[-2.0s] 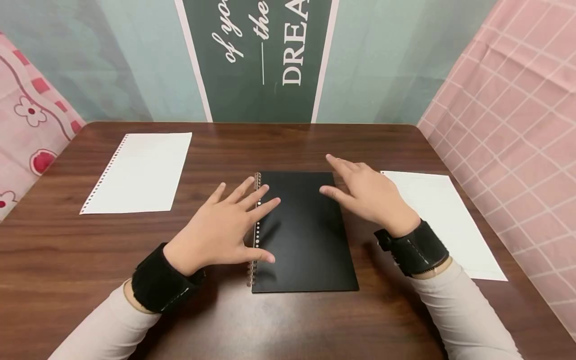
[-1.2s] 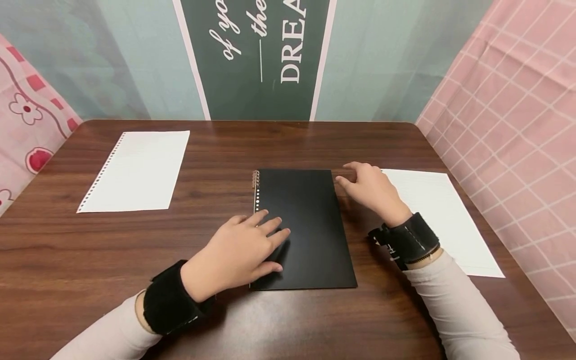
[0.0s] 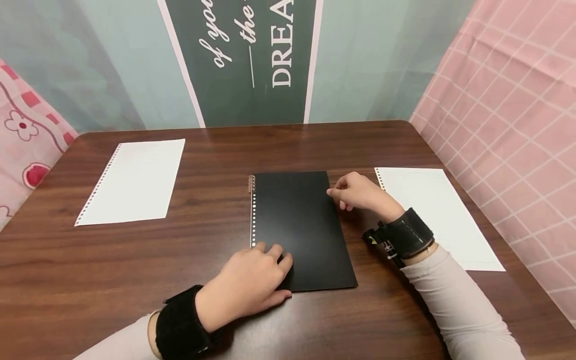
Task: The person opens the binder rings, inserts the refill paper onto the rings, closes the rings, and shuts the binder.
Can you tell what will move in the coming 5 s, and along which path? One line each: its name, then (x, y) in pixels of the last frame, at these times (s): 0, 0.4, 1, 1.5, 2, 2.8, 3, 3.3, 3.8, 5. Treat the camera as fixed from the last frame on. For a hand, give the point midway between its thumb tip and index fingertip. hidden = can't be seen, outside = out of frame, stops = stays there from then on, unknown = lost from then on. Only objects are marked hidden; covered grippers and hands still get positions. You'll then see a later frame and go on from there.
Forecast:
black ring binder notebook: (297, 230) (298, 228) (297, 228) (295, 227) (293, 226) (294, 223) (293, 222) (293, 222) (292, 221) (286, 221)
left hand: (294, 279) (295, 274) (295, 272) (294, 272) (283, 275) (286, 273) (280, 270) (274, 270) (272, 267) (231, 266)
right hand: (338, 197) (338, 198) (337, 196) (337, 194) (335, 191) (335, 180) (331, 172) (326, 168) (317, 167) (311, 190)

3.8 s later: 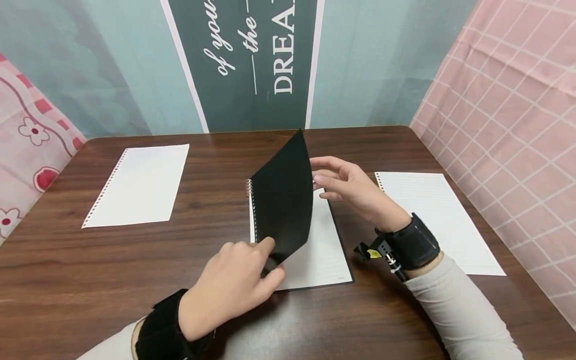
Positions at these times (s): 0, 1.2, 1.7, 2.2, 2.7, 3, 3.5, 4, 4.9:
black ring binder notebook: (292, 223) (286, 223) (285, 223) (284, 222) (282, 218) (281, 215) (279, 211) (274, 209) (270, 211)
left hand: (272, 268) (232, 267) (231, 264) (228, 261) (225, 258) (223, 256) (232, 248) (234, 224) (222, 245)
right hand: (316, 171) (311, 194) (314, 212) (320, 215) unknown

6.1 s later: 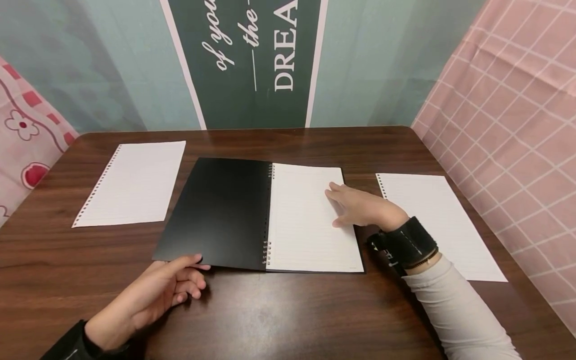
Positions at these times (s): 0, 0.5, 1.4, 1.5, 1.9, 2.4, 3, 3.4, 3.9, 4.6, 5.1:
left hand: (208, 267) (183, 271) (172, 277) (174, 270) (209, 226) (246, 178) (263, 150) (270, 152) (274, 165) stops

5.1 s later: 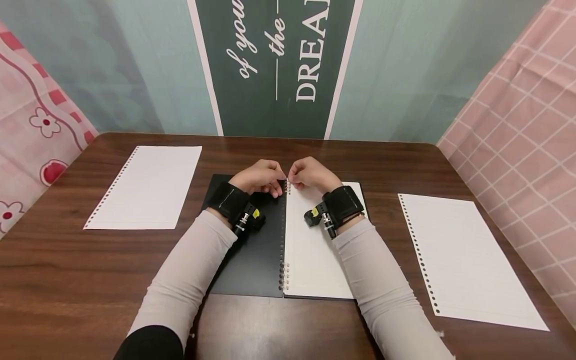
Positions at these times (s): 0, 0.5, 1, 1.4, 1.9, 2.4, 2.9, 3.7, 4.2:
left hand: (289, 179) (287, 190) stops
right hand: (296, 181) (300, 184) (299, 191) (298, 193) (300, 192) (299, 189) (297, 187) stops

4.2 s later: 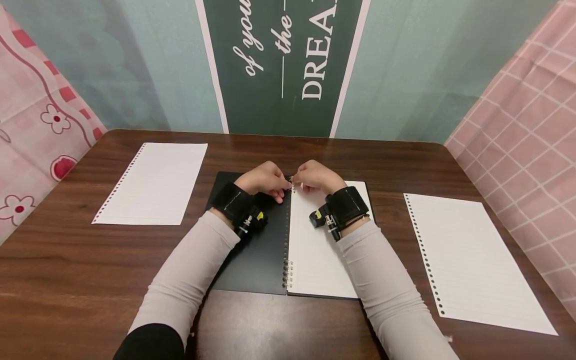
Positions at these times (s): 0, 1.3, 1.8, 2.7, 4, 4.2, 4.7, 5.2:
left hand: (294, 190) (288, 189) (290, 187) (290, 184) (283, 184) (278, 183) (276, 188) (272, 202)
right hand: (301, 183) (304, 184) (305, 185) (305, 181) (315, 183) (318, 187) (323, 195) (323, 206)

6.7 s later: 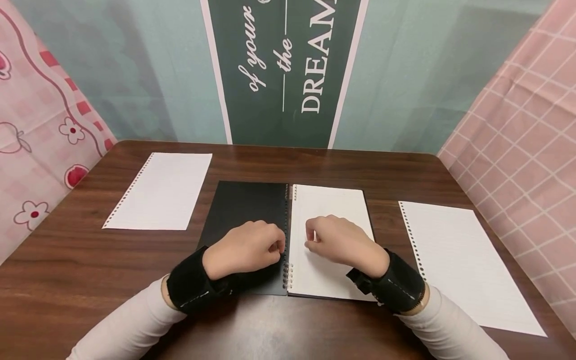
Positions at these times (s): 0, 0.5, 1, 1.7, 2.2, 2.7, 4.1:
left hand: (277, 256) (274, 261) (276, 264) (278, 263) (278, 264) (273, 270) (282, 288)
right hand: (318, 247) (308, 263) (304, 267) (302, 265) (302, 264) (308, 269) (303, 290)

